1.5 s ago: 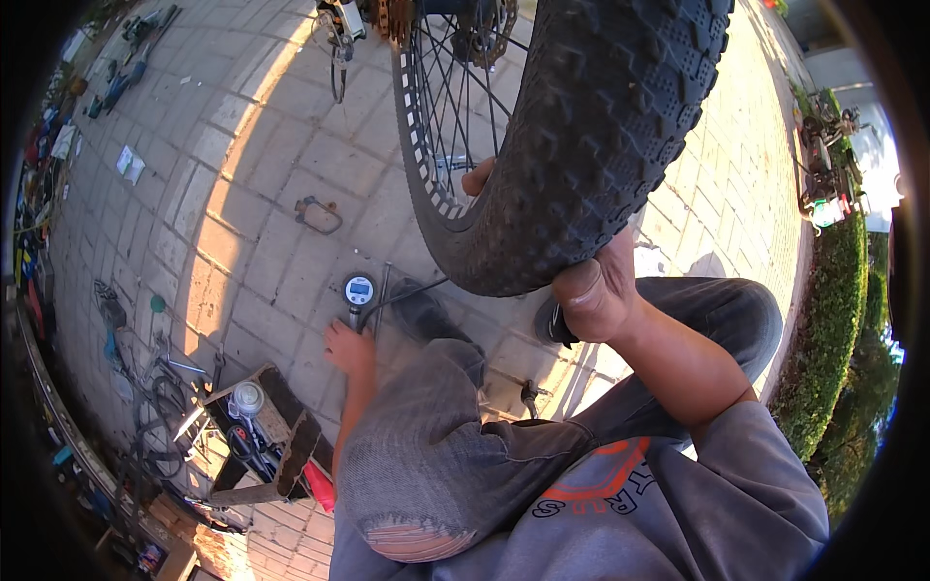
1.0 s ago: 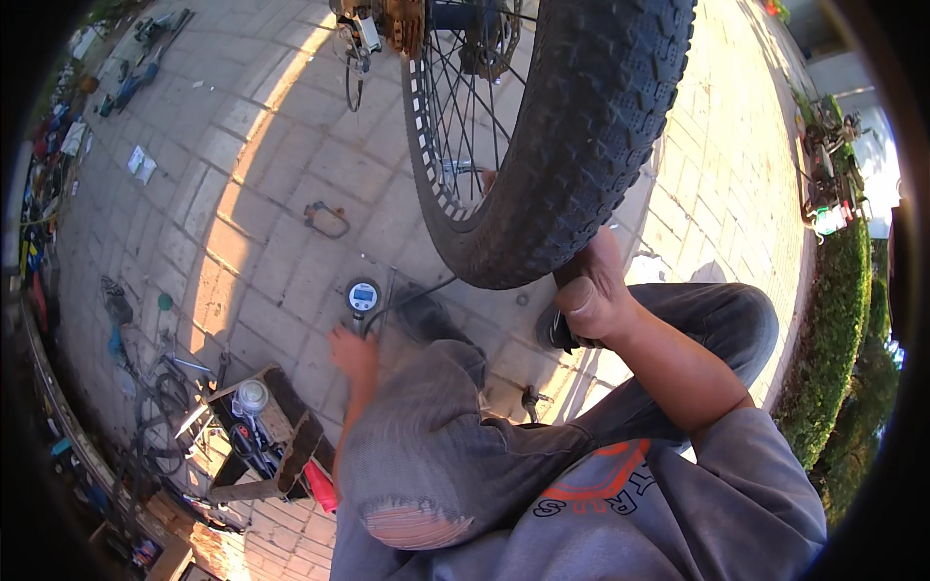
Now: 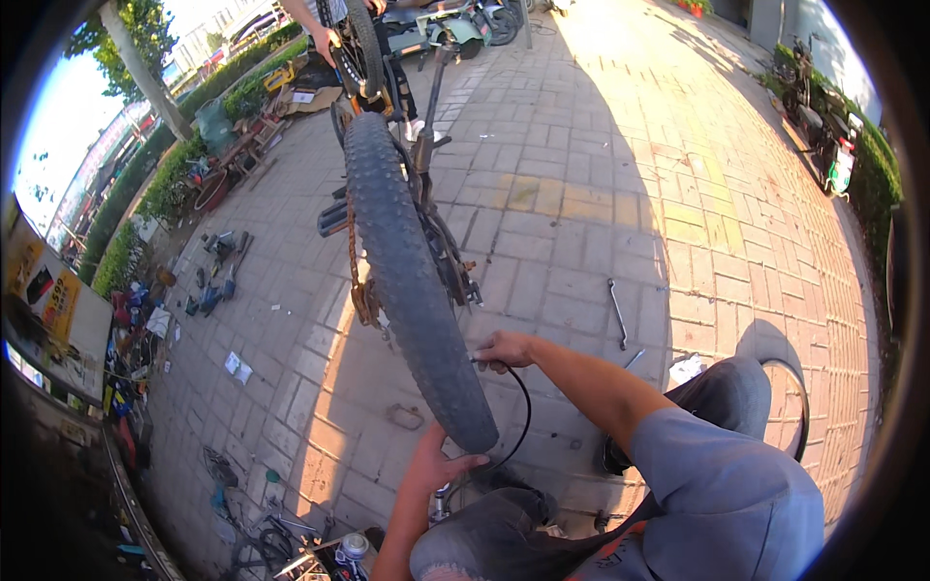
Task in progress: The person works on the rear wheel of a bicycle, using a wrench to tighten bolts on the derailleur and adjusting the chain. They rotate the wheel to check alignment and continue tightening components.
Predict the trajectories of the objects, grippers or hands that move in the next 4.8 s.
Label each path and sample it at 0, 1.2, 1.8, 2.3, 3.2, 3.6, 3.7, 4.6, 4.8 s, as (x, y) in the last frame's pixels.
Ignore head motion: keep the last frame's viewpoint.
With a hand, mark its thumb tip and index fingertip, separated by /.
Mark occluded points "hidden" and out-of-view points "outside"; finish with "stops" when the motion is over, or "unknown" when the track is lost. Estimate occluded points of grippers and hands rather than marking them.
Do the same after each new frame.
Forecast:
digital tire inflator gauge with hose: (440, 492) (433, 484) (360, 493) (370, 495) stops
fat-tire bicycle rear wheel: (414, 283) (460, 307) stops
left hand: (482, 461)/(468, 422) (445, 491)/(443, 484) (235, 499)/(238, 501) (406, 505)/(398, 490) (351, 364)/(342, 341) (366, 394)/(355, 374) (356, 391)/(343, 371) (433, 435)/(448, 442) (401, 452)/(410, 459)
right hand: (471, 354)/(475, 362) (402, 507)/(410, 493) outside/(455, 558) (573, 488)/(567, 468) (567, 404)/(581, 397) (577, 435)/(588, 435) (569, 433)/(579, 432) (459, 451)/(467, 445) (519, 389)/(521, 389)

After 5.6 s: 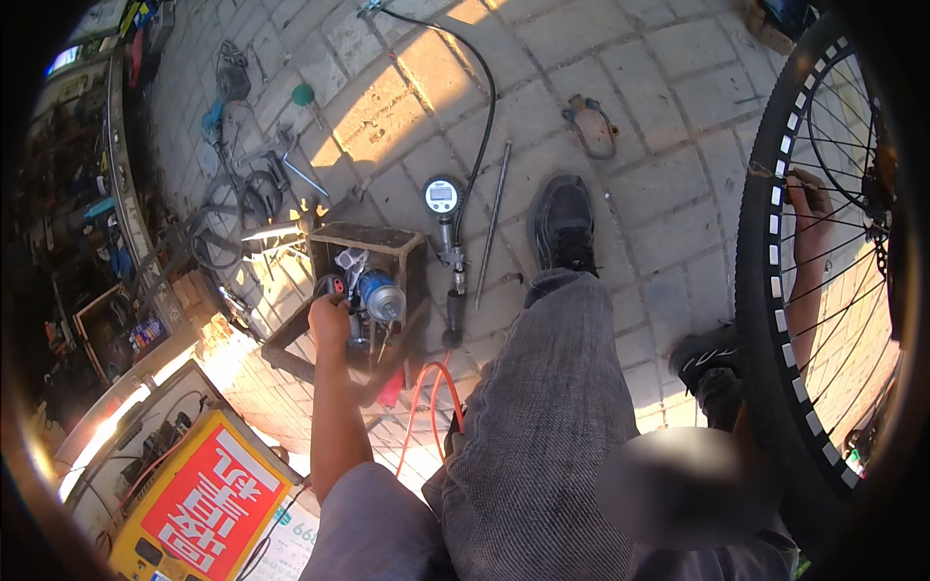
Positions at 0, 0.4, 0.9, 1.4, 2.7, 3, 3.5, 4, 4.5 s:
left hand: (346, 299)/(344, 296) (358, 318)/(348, 321) (370, 292)/(353, 278) (351, 269)/(328, 253) (612, 188)/(598, 164) (602, 183)/(588, 164) (582, 154)/(596, 121) (579, 142)/(600, 128) unknown
right hand: (795, 183)/(796, 169) (802, 185)/(796, 172) (795, 206)/(788, 189) (784, 200)/(777, 186) (795, 231)/(770, 207) (771, 218)/(767, 203) (763, 224)/(762, 206) (766, 228)/(764, 216) (772, 235)/(768, 224)

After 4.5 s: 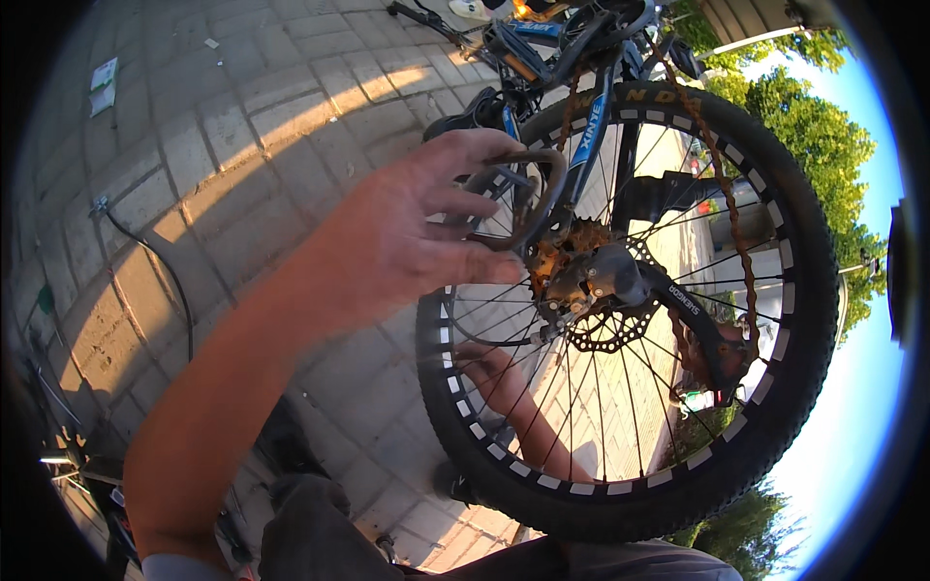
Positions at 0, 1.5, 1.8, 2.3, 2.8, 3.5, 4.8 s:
rusty metal derailleur guard: (520, 196) (568, 278) (564, 278) (553, 277) (548, 296) stops
small rusty axle nut: hidden hidden hidden hidden (248, 300) (489, 225) (540, 236)
left hand: (513, 278)/(506, 149) (550, 382)/(565, 209) (542, 353)/(545, 210) (581, 353)/(539, 203) (258, 306)/(252, 295) (487, 238)/(484, 214) (530, 240)/(525, 225)

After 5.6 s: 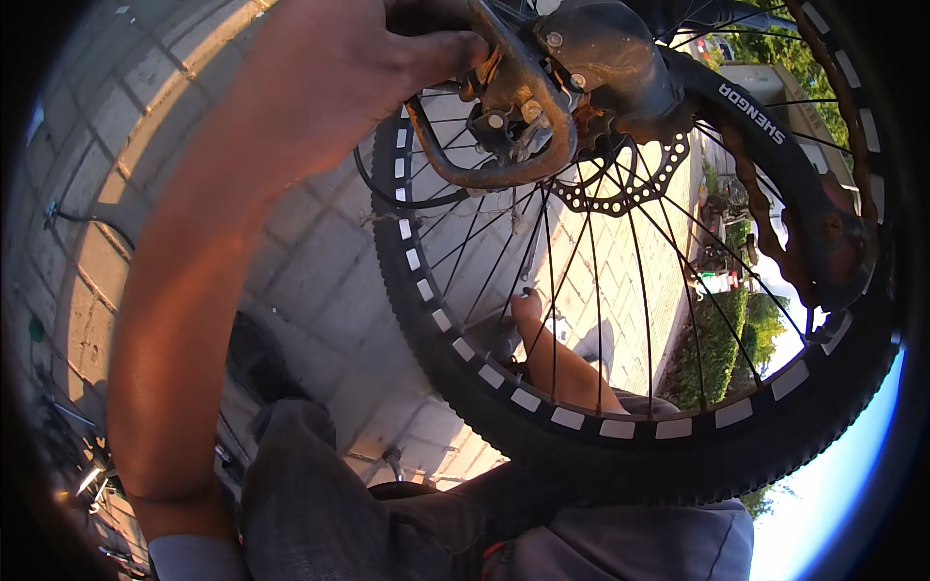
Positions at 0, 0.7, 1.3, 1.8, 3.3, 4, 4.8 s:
steel ratchet wrench: hidden hidden hidden (542, 256) (594, 286) (590, 285) (624, 304)
small rusty axle nut: (481, 52) (455, 62) (477, 67) (495, 72) hidden hidden hidden
left hand: (487, 36)/(474, 29) (466, 56)/(463, 33) (480, 44)/(446, 61) (486, 61)/(472, 39) (464, 63)/(442, 69) (447, 78)/(451, 60) (377, 67)/(408, 48)
right hand: (512, 297)/(521, 289) (506, 277)/(515, 265) (488, 279)/(500, 277) (559, 263)/(559, 263) (645, 281)/(643, 274) (642, 278)/(640, 270) (645, 312)/(640, 298)

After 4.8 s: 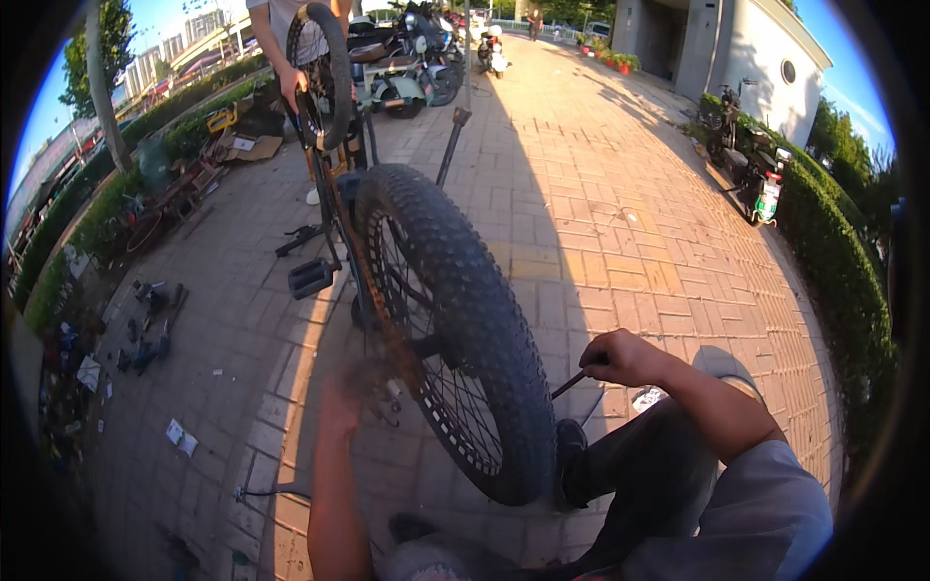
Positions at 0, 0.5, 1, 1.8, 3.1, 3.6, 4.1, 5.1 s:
steel ratchet wrench: (573, 381) (571, 384) (573, 382) (603, 354) hidden (439, 566) (156, 418) (255, 376)
left hand: (369, 380)/(373, 364) (366, 365)/(372, 358) (363, 366)/(367, 357) (384, 359)/(380, 356) (404, 458)/(392, 456) (329, 580)/outside (158, 392)/(170, 415) (216, 276)/(227, 284)
right hand: (590, 372)/(587, 366) (583, 381)/(578, 375) (580, 379)/(577, 373) (581, 375)/(581, 371) (580, 559)/(577, 554) (432, 575)/(440, 561) (158, 453)/(185, 443) (268, 361)/(261, 366)

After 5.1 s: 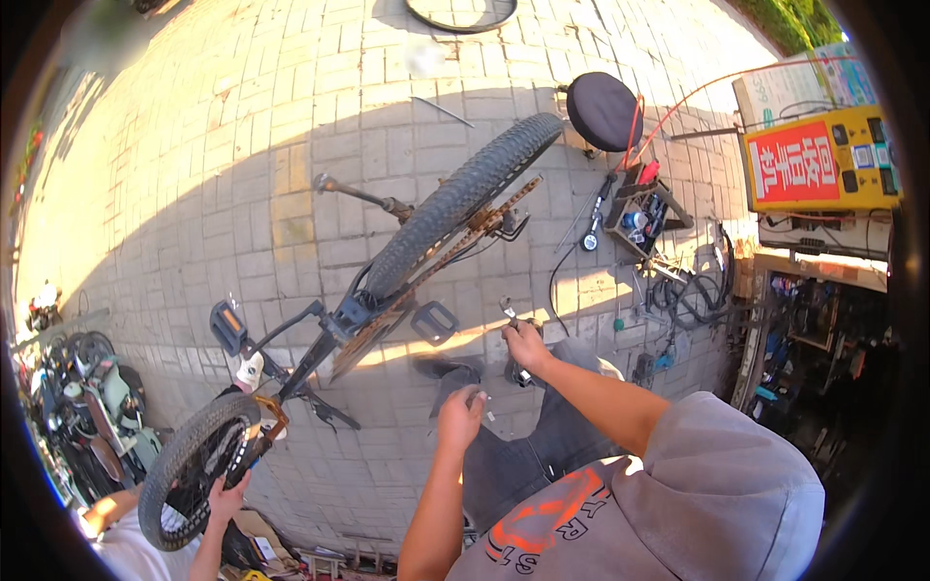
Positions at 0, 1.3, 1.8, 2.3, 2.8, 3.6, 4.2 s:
rusty metal derailleur guard: (509, 227) (499, 218) (479, 215) (477, 210) (475, 212) stops
steel ratchet wrench: (516, 331) (515, 242) (484, 249) (485, 234) (464, 264) (478, 244) (461, 267)
left hand: (483, 393)/(476, 387) (503, 228)/(501, 213) (479, 244)/(475, 237) (473, 244)/(475, 234) stops
right hand: (502, 327)/(504, 335) (523, 233)/(509, 224) (477, 241)/(473, 244) (477, 230)/(471, 234) (479, 234)/(465, 242) stops

